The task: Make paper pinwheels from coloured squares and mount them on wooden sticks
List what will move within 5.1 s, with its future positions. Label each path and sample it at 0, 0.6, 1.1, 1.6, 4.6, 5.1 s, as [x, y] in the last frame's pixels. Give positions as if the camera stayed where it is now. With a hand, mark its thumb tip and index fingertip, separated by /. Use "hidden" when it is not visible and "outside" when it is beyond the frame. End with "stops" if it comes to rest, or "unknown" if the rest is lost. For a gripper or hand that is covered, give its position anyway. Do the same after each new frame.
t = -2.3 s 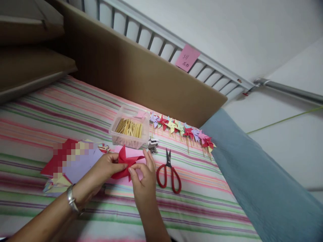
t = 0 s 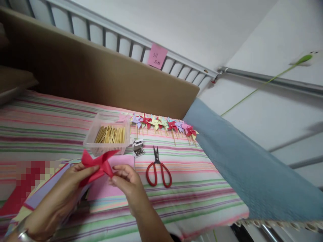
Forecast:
red paper pinwheel: [99, 165] [78, 155] [90, 163] [61, 150] hidden hidden
left hand: [102, 168]/[99, 168] [82, 158]/[81, 160] [94, 162]/[90, 162] [66, 156]/[59, 155] unknown
right hand: [113, 178]/[114, 170] [102, 186]/[104, 180] [111, 178]/[111, 176] [136, 151]/[138, 151] [118, 180]/[115, 185] [121, 174]/[117, 177]

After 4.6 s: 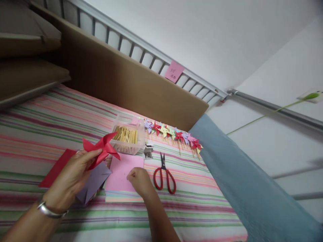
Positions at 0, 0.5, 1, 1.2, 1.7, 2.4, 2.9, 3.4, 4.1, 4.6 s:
red paper pinwheel: hidden hidden [104, 148] [105, 148] [122, 158] [131, 165] [131, 166] [132, 167] [134, 170] [134, 170]
small metal pin: hidden [128, 174] [129, 174] [128, 171] [137, 169] [134, 169] [134, 170] stops
right hand: [130, 176]/[127, 180] [132, 171]/[128, 174] [132, 176]/[126, 173] [132, 173]/[126, 173] [139, 169]/[137, 171] [136, 170]/[133, 173] [136, 170]/[134, 171] [136, 172]/[136, 173] [136, 172]/[136, 174] [137, 171]/[137, 172]

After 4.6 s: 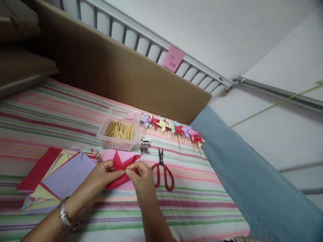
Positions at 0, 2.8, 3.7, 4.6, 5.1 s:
red paper pinwheel: [124, 169] hidden [118, 177] [121, 174] [120, 175]
right hand: [127, 170]/[128, 171] [116, 129]/[116, 125] [130, 165]/[125, 163] [126, 166]/[122, 165] [125, 166]/[122, 166]

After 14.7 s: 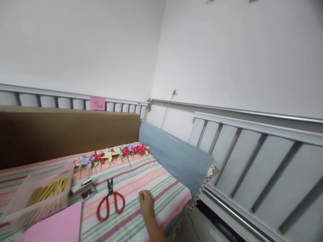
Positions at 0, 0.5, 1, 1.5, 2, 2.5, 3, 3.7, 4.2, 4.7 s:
right hand: [141, 193]/[139, 195] outside outside outside outside outside outside outside outside outside

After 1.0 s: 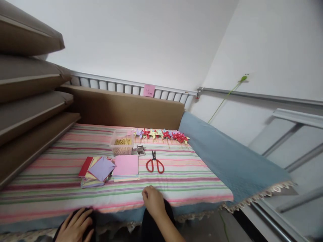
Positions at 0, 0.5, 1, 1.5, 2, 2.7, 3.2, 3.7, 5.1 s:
right hand: [146, 192]/[143, 196] [135, 188]/[136, 191] [134, 188]/[136, 192] [134, 188]/[136, 192] [134, 189]/[135, 191] [134, 190]/[135, 189] [135, 191]/[135, 194] [137, 192]/[133, 196] [107, 157]/[109, 156]

